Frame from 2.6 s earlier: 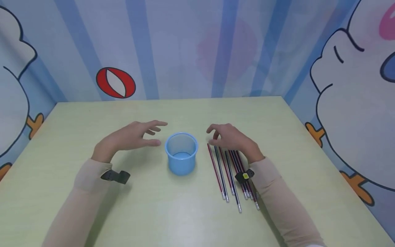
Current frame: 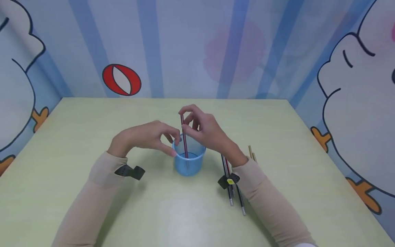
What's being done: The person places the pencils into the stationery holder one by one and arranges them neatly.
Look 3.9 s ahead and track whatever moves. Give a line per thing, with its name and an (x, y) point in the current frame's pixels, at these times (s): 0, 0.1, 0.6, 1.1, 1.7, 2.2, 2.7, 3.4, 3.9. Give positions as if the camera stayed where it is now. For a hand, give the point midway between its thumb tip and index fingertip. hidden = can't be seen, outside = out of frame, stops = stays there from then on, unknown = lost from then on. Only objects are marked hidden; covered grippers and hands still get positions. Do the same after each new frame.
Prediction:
dark blue striped pencil: (226, 176) (226, 176) (226, 176) (226, 176) (226, 176) (225, 175) (225, 162) (221, 131) (209, 115)
right hand: (183, 120) (182, 120) (187, 118) (208, 124) (216, 145) (212, 148) (215, 132) (223, 100) (221, 92)

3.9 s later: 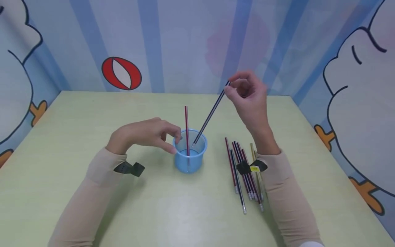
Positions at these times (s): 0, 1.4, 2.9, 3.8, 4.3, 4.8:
dark blue striped pencil: (212, 113) (188, 138) stops
red striped pencil: (231, 165) (231, 165) (226, 165) (221, 118) (204, 127) (194, 136)
right hand: (224, 89) (202, 113) (213, 135) (233, 91) (211, 98) (194, 111)

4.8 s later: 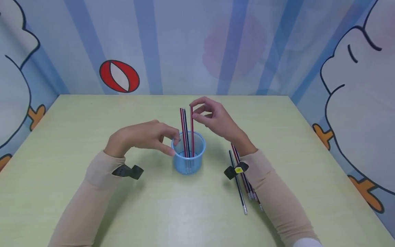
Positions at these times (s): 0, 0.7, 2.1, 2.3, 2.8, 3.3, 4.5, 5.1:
dark blue striped pencil: (238, 183) (238, 183) (238, 183) (238, 181) (234, 172) (227, 143) (200, 130) (191, 137)
right hand: (192, 112) (206, 116) (221, 150) (219, 149) (217, 142) (222, 113) (203, 101) (190, 111)

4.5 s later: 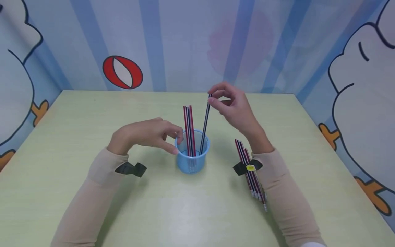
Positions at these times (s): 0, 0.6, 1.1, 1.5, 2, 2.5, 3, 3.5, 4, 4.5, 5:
dark blue striped pencil: (205, 128) (195, 135) stops
red striped pencil: (244, 169) (244, 169) (244, 169) (244, 169) (244, 169) (245, 169) (242, 162) (236, 147) (232, 125) (213, 121) (197, 136)
right hand: (208, 99) (194, 109) (205, 107) (221, 119) (230, 134) (228, 139) (226, 131) (227, 114) (238, 89) (224, 91) (197, 108)

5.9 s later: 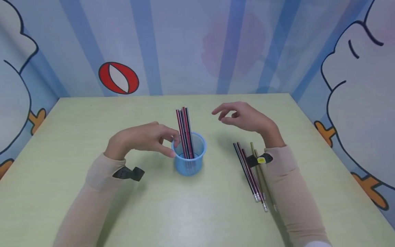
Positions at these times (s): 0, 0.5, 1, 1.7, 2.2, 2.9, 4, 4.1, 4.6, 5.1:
dark blue striped pencil: (245, 172) (245, 172) (245, 172) (242, 172) (238, 162) (221, 132) (198, 133) (197, 135) (193, 138) (193, 138)
right hand: (215, 117) (228, 139) (227, 144) (223, 144) (222, 132) (221, 100) (198, 106) (195, 109) (198, 112) (220, 126)

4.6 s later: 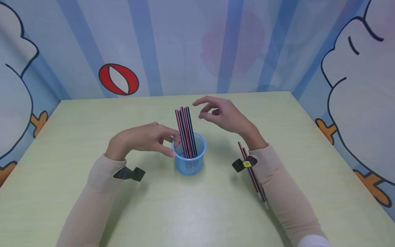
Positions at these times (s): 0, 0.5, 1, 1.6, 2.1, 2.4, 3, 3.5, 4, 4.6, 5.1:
red striped pencil: (249, 171) (249, 171) (249, 171) (246, 171) (237, 166) (229, 154) (217, 129) (205, 122) (190, 136) stops
right hand: (198, 111) (220, 125) (235, 136) (227, 144) (219, 138) (215, 125) (219, 98) (212, 94) (188, 112) (200, 112) (225, 129)

